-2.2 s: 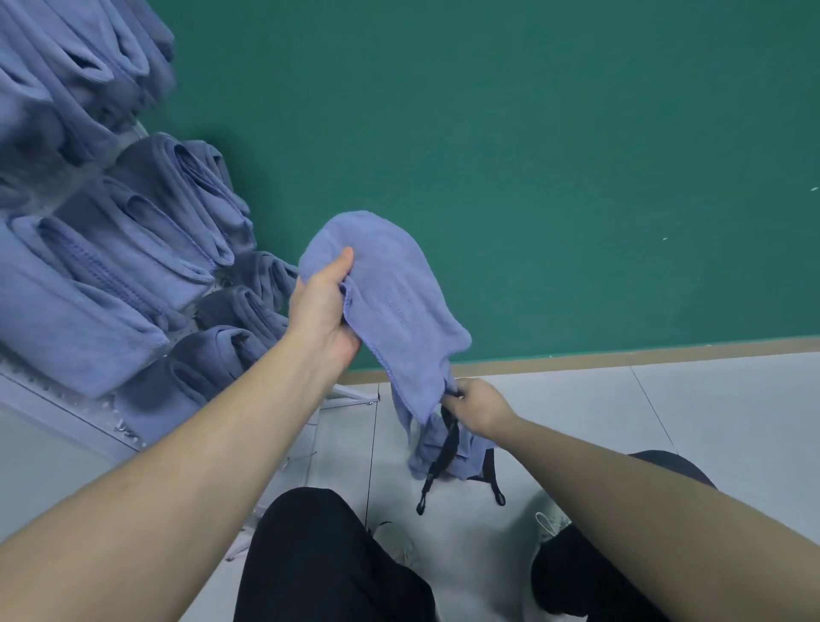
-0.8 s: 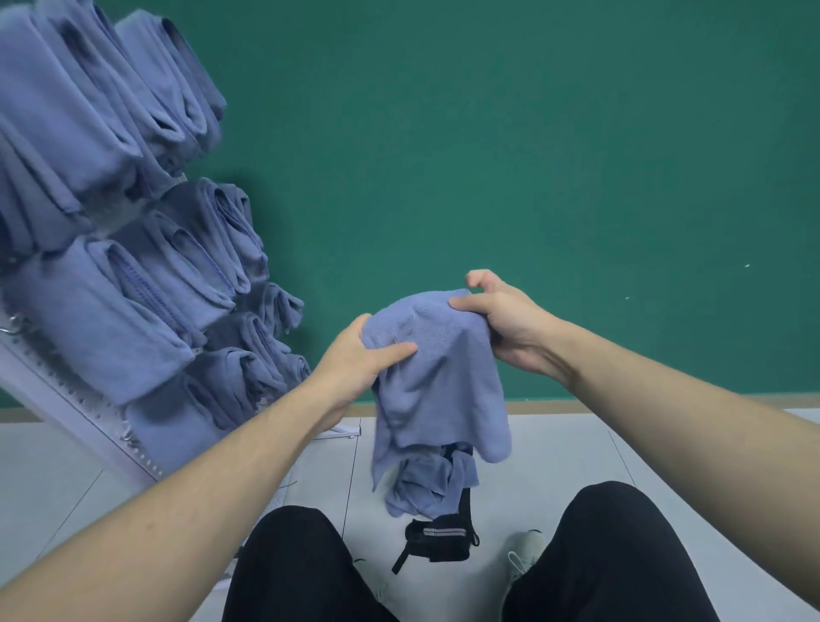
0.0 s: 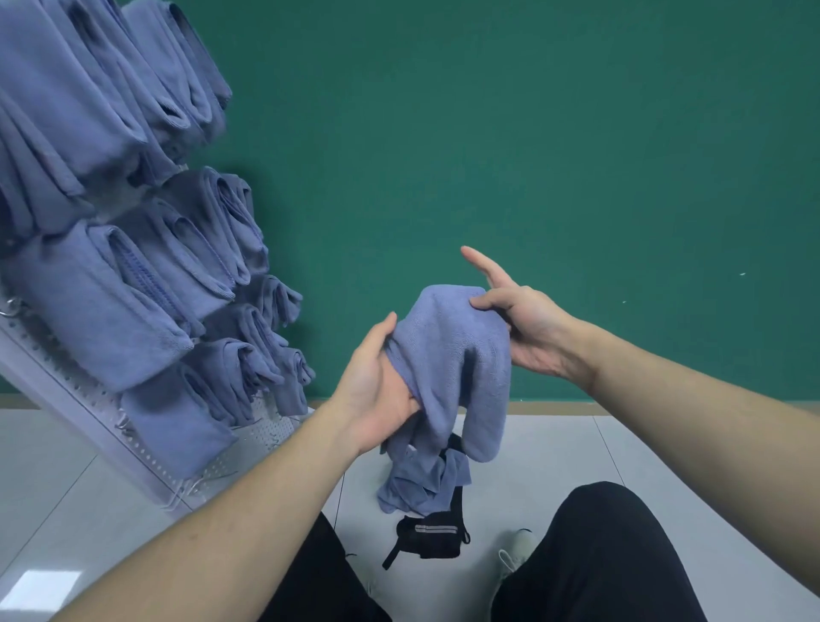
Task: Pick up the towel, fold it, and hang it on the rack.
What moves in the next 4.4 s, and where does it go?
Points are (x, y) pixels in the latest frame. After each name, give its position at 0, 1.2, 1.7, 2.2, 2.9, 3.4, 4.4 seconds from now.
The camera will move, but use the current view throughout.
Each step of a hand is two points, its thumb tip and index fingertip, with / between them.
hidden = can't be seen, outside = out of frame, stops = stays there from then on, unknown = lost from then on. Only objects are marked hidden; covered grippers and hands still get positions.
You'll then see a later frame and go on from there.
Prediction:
blue towel: (451, 359) (441, 369) (435, 376) (439, 368) (439, 398) (414, 393) (391, 366)
left hand: (401, 318)/(440, 329) (399, 296)/(406, 297) (410, 319)/(386, 281) (409, 309)/(406, 310) (416, 322)/(400, 329) (436, 316)/(407, 314) (341, 307)/(362, 299)
right hand: (470, 306)/(457, 250) (488, 301)/(473, 284) (492, 319)/(470, 286) (469, 297)/(470, 303) (434, 326)/(464, 336) (443, 327)/(414, 331) (401, 423)/(407, 389)

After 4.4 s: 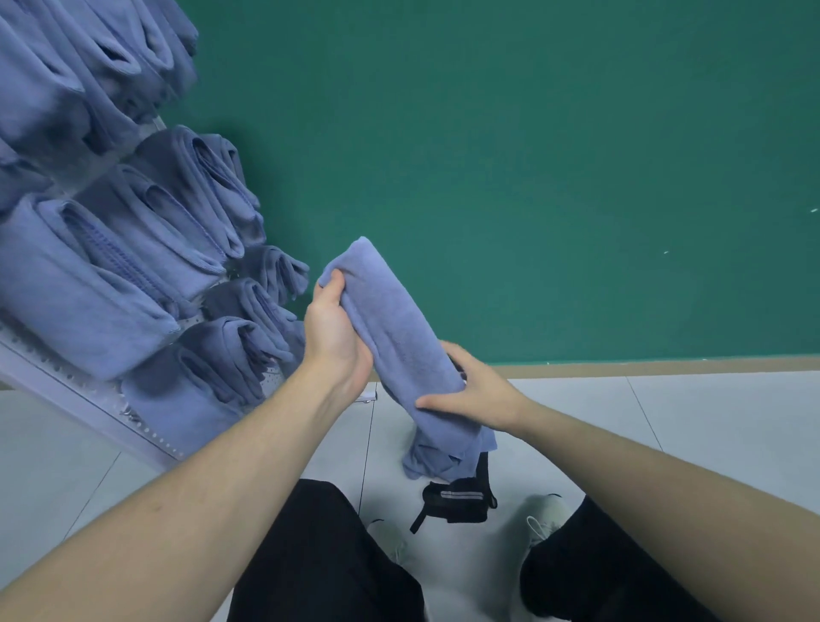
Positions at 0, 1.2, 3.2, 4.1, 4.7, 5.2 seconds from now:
blue towel: (400, 340) (353, 388) (304, 374) stops
left hand: (339, 276)/(362, 266) (334, 382)/(334, 393) (280, 389)/(285, 381) (356, 398)/(346, 401) (426, 426)/(422, 420) (424, 445)/(423, 451)
right hand: (414, 401)/(419, 363) (343, 377)/(336, 370) (284, 349)/(283, 354) unknown

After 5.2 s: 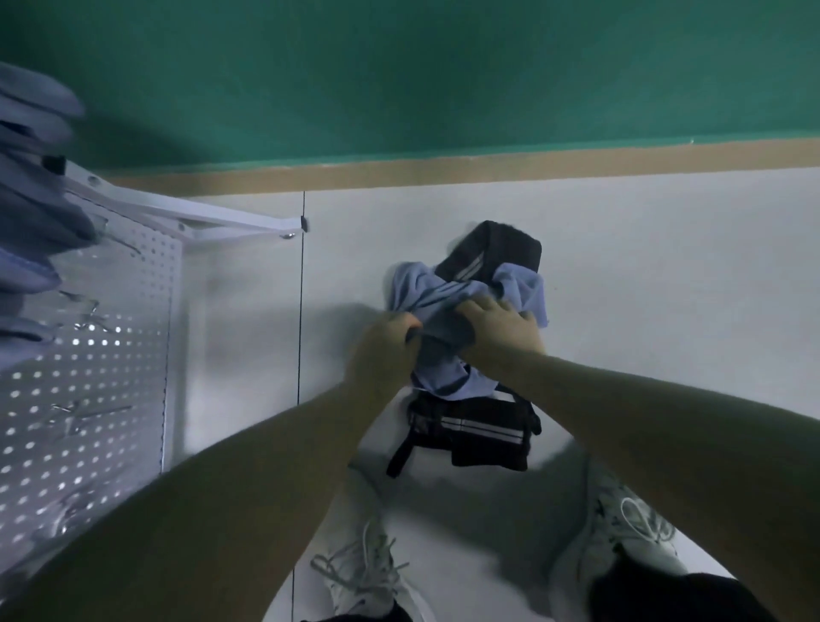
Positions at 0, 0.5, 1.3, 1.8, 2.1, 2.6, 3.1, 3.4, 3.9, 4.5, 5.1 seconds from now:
blue towel: (455, 321) (461, 315) outside hidden hidden hidden hidden hidden hidden hidden hidden
left hand: (409, 336)/(406, 341) (419, 255)/(421, 263) unknown
right hand: (462, 339)/(457, 309) (504, 253)/(492, 255) unknown

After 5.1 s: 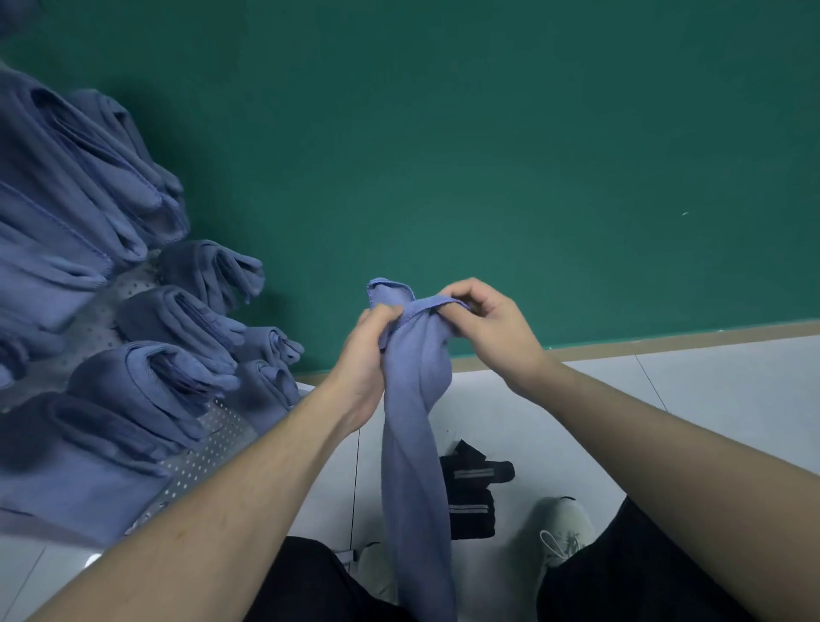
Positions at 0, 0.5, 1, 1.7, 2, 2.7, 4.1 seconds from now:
blue towel: (415, 423) (404, 364) (435, 369) (425, 415) (432, 399) (418, 393) (444, 386)
left hand: (412, 306)/(413, 316) (381, 300)/(394, 303) (396, 304)/(418, 292) (401, 313)/(418, 295) (407, 312)/(417, 296) (373, 289)/(388, 303) (412, 339)/(422, 334)
right hand: (439, 306)/(435, 307) (444, 284)/(427, 290) (424, 325)/(418, 273) (418, 304)/(409, 294) (418, 313)/(406, 292) (444, 316)/(455, 313) (440, 254)/(444, 285)

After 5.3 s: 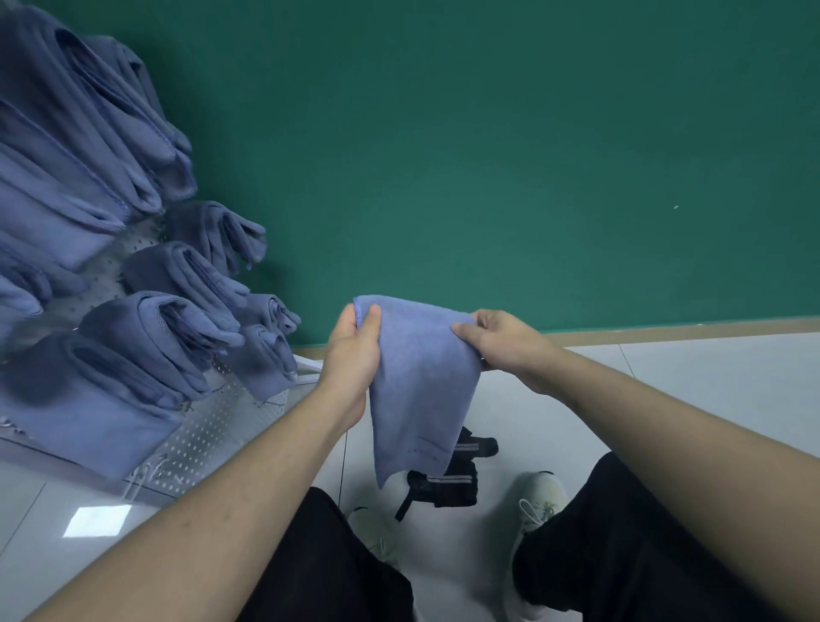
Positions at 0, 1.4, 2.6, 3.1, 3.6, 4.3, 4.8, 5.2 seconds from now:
blue towel: (420, 382) (453, 382) (464, 350) (454, 353) (435, 357) (440, 376) (464, 387) (454, 363)
left hand: (374, 307)/(388, 313) (426, 324)/(418, 304) (417, 295)/(411, 305) (395, 266)/(393, 279) (418, 301)/(407, 298) (415, 329)/(407, 332) (462, 338)/(454, 340) (458, 328)/(453, 316)
right hand: (452, 328)/(452, 337) (504, 300)/(495, 297) (491, 285)/(500, 285) (484, 245)/(493, 264) (464, 284)/(461, 287) (460, 333)/(474, 327) (467, 334)/(494, 354) (472, 351)/(446, 323)

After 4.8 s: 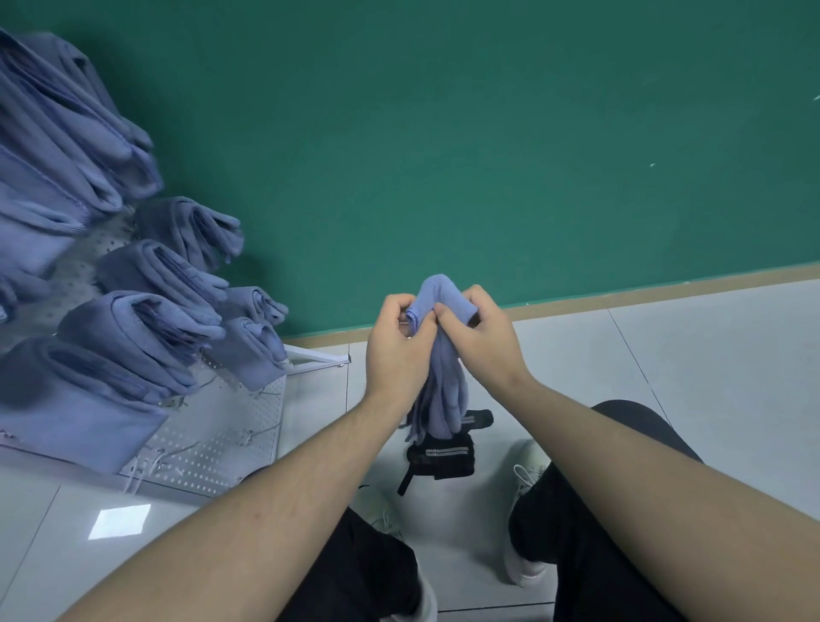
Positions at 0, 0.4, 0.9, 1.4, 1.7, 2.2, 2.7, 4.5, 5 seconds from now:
blue towel: (439, 359) (428, 337) (417, 326) (386, 345) (400, 347) (356, 368) (285, 386) (225, 404) (226, 406)
left hand: (435, 312)/(426, 314) (429, 302)/(424, 291) (369, 272)/(387, 267) (303, 314)/(322, 299) (320, 359)/(328, 336) (357, 371)/(346, 360) (286, 386)/(282, 382) unknown
right hand: (440, 308)/(467, 325) (446, 324)/(417, 299) (403, 338)/(421, 317) (411, 338)/(407, 344) (416, 333)/(420, 340) (354, 366)/(348, 356) (296, 357)/(293, 355) (229, 363)/(213, 365) (223, 363)/(221, 368)

